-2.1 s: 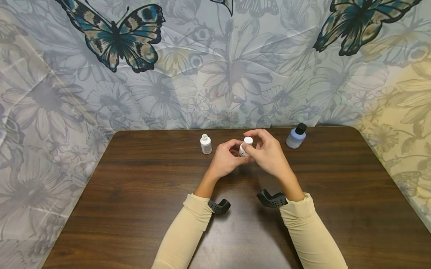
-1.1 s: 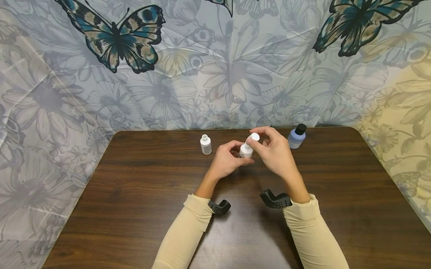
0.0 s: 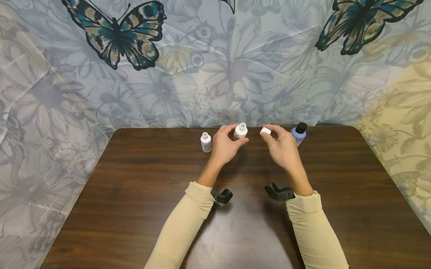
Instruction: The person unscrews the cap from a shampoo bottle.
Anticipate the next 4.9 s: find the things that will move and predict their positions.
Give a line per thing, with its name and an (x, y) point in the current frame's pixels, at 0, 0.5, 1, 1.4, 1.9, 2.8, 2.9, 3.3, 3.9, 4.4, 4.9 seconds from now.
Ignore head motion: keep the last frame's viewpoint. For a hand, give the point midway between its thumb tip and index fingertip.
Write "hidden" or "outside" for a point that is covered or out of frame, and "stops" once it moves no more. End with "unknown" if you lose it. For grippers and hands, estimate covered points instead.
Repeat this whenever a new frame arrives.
white bottle cap: (265, 132) (258, 132) (254, 132) (251, 135) (249, 137) stops
left hand: (251, 132) (249, 125) (246, 126) (244, 128) (244, 129) (248, 123) (251, 124) (270, 124) (295, 131) (300, 132) (304, 134)
right hand: (268, 129) (264, 131) (260, 132) (255, 135) (254, 138) (259, 145) (262, 147) (288, 149) (313, 131) (310, 124) (308, 125)

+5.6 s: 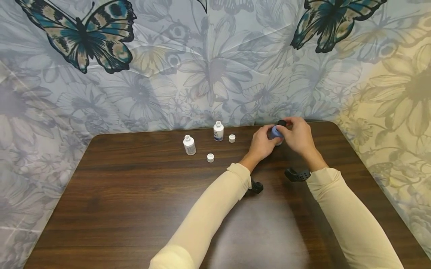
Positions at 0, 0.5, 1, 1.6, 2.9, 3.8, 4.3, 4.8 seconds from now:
blue shampoo bottle: (276, 134) (270, 136) (259, 138) (242, 142) (239, 144) (237, 147) stops
black bottle cap: (281, 125) (275, 127) (263, 129) (247, 132) (244, 134) (241, 136) stops
left hand: (285, 131) (281, 135) (271, 137) (255, 140) (254, 144) (249, 146) stops
right hand: (286, 123) (279, 125) (266, 127) (249, 131) (246, 133) (243, 135) (248, 137) (245, 138)

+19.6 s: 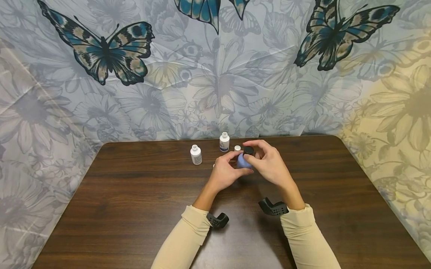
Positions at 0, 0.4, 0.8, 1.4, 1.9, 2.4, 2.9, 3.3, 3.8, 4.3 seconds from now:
blue shampoo bottle: (244, 161) (245, 160) (245, 161) (246, 161) (251, 162) (248, 158) (250, 152) (257, 146) (261, 144) (262, 142)
black bottle cap: (249, 151) (249, 151) (249, 151) (250, 149) (261, 141) (268, 137) (277, 136) (278, 140) (281, 144) (282, 146)
left hand: (255, 161) (256, 163) (255, 162) (256, 163) (261, 163) (259, 159) (262, 153) (266, 147) (269, 144) (271, 142)
right hand: (249, 151) (252, 149) (250, 151) (251, 149) (262, 139) (271, 135) (281, 133) (281, 138) (288, 143) (288, 145)

